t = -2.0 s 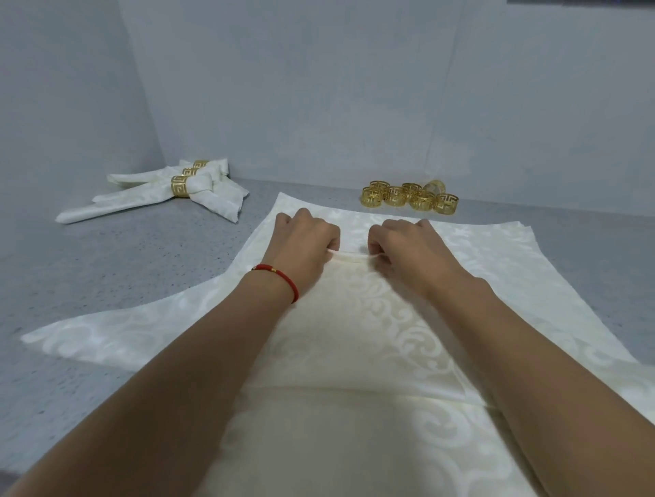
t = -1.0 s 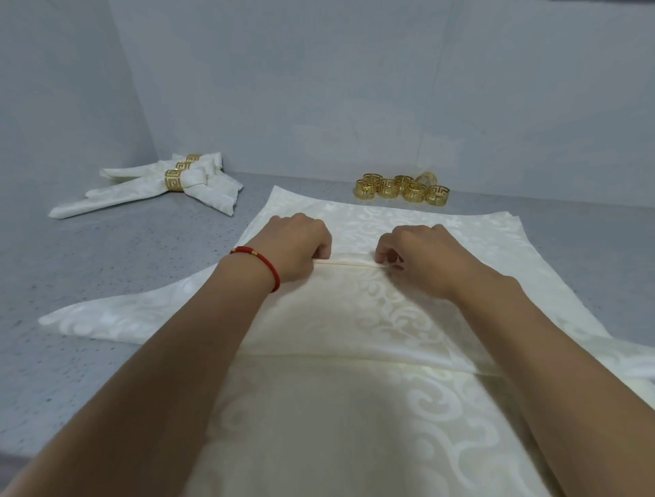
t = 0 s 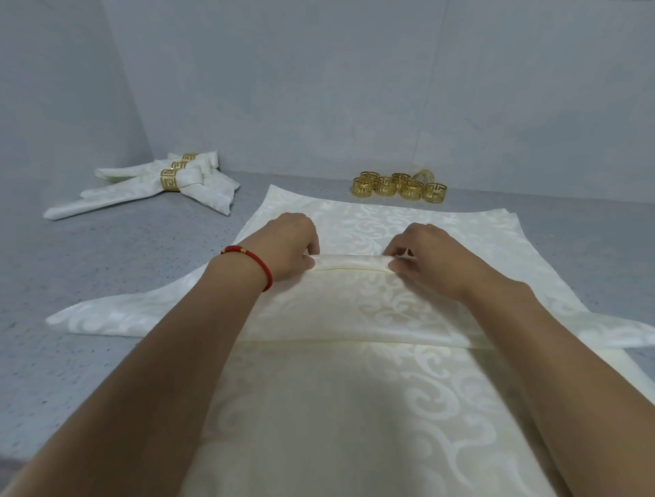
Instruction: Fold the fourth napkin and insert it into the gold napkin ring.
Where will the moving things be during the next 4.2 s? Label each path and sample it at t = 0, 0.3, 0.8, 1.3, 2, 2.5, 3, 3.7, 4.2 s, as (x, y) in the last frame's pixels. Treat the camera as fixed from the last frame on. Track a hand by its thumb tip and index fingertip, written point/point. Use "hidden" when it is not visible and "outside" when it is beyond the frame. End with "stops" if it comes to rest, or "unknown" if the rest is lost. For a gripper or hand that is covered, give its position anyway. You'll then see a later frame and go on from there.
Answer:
white damask napkin: (353, 300) (357, 286) (359, 288) (362, 281) (361, 270) (364, 281) (353, 286) (357, 287) (346, 285)
left hand: (312, 255)/(317, 251) (307, 236)/(318, 241) (317, 255)/(321, 257) (313, 250)/(331, 251) (317, 253)/(331, 255) (312, 275)/(324, 272) (322, 297)/(333, 272) (322, 275)/(299, 274) (320, 280)/(314, 282)
right hand: (394, 260)/(388, 260) (399, 252)/(394, 248) (396, 260)/(396, 260) (403, 265)/(398, 265) (397, 257)/(393, 261) (401, 286)/(402, 278) (331, 262)/(336, 236) (331, 273)/(342, 234) (330, 274)/(342, 231)

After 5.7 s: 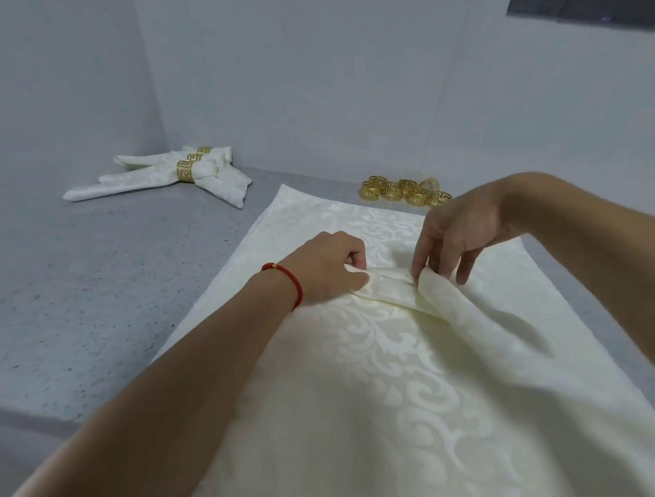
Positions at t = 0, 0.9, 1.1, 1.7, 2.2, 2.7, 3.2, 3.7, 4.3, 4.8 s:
white damask napkin: (394, 290) (390, 289) (386, 288) (386, 274) (386, 278) (401, 268) (343, 227) (338, 209) (343, 214) (350, 224)
gold napkin ring: (440, 200) (440, 200) (440, 200) (440, 200) (440, 200) (440, 200) (438, 198) (442, 195) (422, 216) (379, 230)
left hand: (365, 276)/(359, 275) (389, 273)/(356, 274) (376, 282)/(360, 275) (382, 264)/(377, 269) (377, 276)/(373, 267) (383, 272)/(388, 248) (323, 238)/(316, 228) (314, 219)/(310, 218) (313, 224)/(309, 224) (319, 239)/(324, 229)
right hand: (444, 277)/(426, 286) (401, 276)/(415, 274) (395, 272)/(397, 259) (395, 267)/(386, 267) (391, 273)/(390, 269) (399, 246)/(395, 255) (422, 216)/(439, 200) (445, 188)/(445, 194) (424, 218)/(426, 205) (383, 245)/(382, 218)

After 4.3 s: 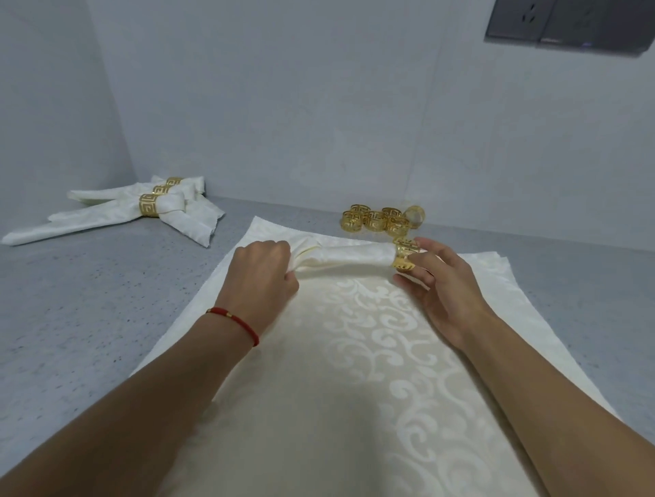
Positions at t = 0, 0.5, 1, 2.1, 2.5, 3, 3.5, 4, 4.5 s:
white damask napkin: (317, 256) (324, 268) (336, 267) (334, 276) (334, 282) (340, 310) (327, 310) (340, 308) (338, 317)
gold napkin ring: (405, 255) (356, 275) (361, 266) (332, 279) (331, 282) (339, 310) (340, 305) (339, 308) (338, 316)
left hand: (283, 267)/(277, 270) (290, 285)/(292, 277) (297, 277)/(300, 283) (338, 275)/(335, 275) (336, 286)/(328, 258) (321, 309)/(318, 280) (310, 305)/(309, 276) (304, 296)/(263, 319) (286, 334)/(261, 332)
right hand: (407, 259)/(409, 243) (361, 292)/(360, 261) (364, 282)/(368, 254) (353, 258)/(367, 281) (370, 263)/(393, 286) (372, 297)/(391, 317) (326, 318)/(331, 300) (379, 299)/(406, 320) (391, 327)/(416, 328)

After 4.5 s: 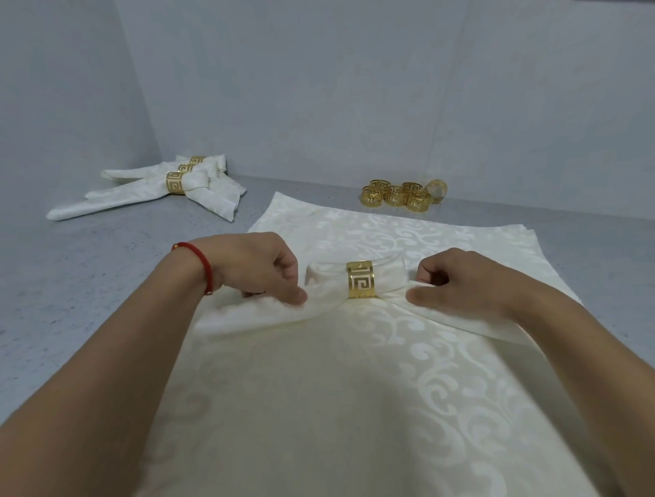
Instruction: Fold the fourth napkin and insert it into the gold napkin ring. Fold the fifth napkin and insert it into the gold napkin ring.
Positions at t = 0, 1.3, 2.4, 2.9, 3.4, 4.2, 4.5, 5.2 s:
white damask napkin: (359, 283) (362, 275) (153, 217) (173, 199) (162, 195) stops
gold napkin ring: (360, 280) (361, 273) (150, 216) (172, 198) (159, 194) stops
white damask napkin: (374, 330) (374, 330) (374, 330) (374, 330) (374, 330) (374, 330) (374, 330) (393, 339)
left hand: (310, 298)/(286, 297) (339, 260)/(300, 272) (121, 215)/(121, 205) (144, 189)/(133, 183) (123, 193)/(122, 184) (239, 236)/(245, 226) (322, 265)/(312, 273) (316, 255)/(325, 253)
right hand: (412, 294)/(437, 295) (387, 250)/(382, 257) (172, 197)/(181, 210) (198, 188)/(206, 180) (206, 195)/(202, 172) (378, 218)/(386, 224) (510, 256)/(506, 255) (533, 267)/(534, 264)

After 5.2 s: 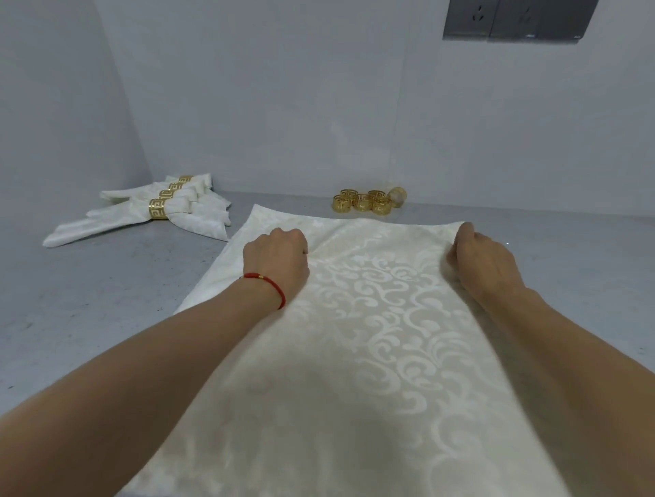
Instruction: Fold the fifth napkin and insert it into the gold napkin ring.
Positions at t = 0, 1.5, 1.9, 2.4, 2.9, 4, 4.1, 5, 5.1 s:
white damask napkin: (363, 323) (337, 309) (337, 314) (330, 332) (323, 322) (330, 334) (330, 336) (332, 343) (333, 344)
left hand: (291, 252)/(299, 251) (332, 371)/(334, 370) (294, 358)/(263, 388) (276, 269)/(256, 274) (284, 256)/(277, 254) (309, 232)/(318, 237) (309, 228)/(316, 230) (321, 239)/(320, 243) (321, 239)/(321, 242)
right hand: (467, 252)/(467, 249) (358, 418)/(371, 417) (360, 314)/(397, 350) (343, 276)/(364, 288) (345, 249)/(358, 238) (339, 238)/(339, 241) (340, 237)/(339, 241) (347, 244)/(337, 244) (349, 240)/(338, 242)

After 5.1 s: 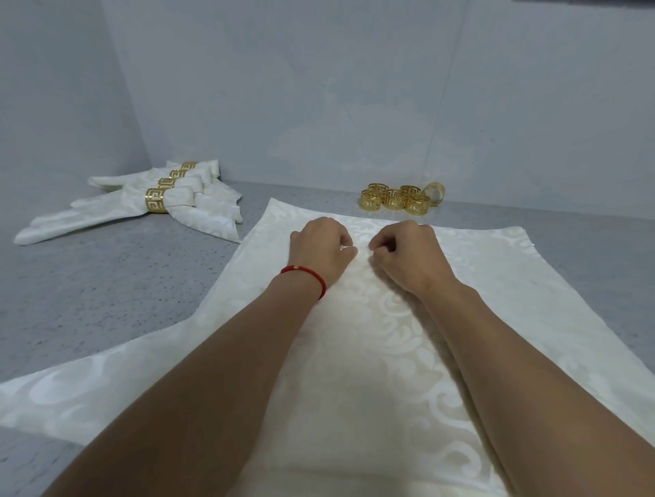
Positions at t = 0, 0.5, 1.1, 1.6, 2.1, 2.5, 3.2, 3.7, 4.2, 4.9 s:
white damask napkin: (356, 364) (356, 366) (356, 367) (358, 370) (359, 372) (361, 361) (366, 349) (368, 354) (368, 350) (370, 343)
left hand: (352, 244)/(351, 248) (333, 240)/(349, 247) (339, 249)/(336, 263) (331, 254)/(351, 252) (342, 253)/(348, 255) (340, 253)/(347, 259) (339, 253)/(347, 250) (317, 266)/(343, 270) (338, 264)/(339, 267) (335, 271)/(336, 274)
right hand: (387, 247)/(373, 249) (384, 251)/(365, 248) (382, 252)/(374, 244) (392, 259)/(378, 257) (390, 264)/(384, 273) (411, 262)/(391, 262) (406, 258)/(397, 260) (417, 280)/(399, 276) (407, 277)/(406, 276) (406, 284)/(406, 282)

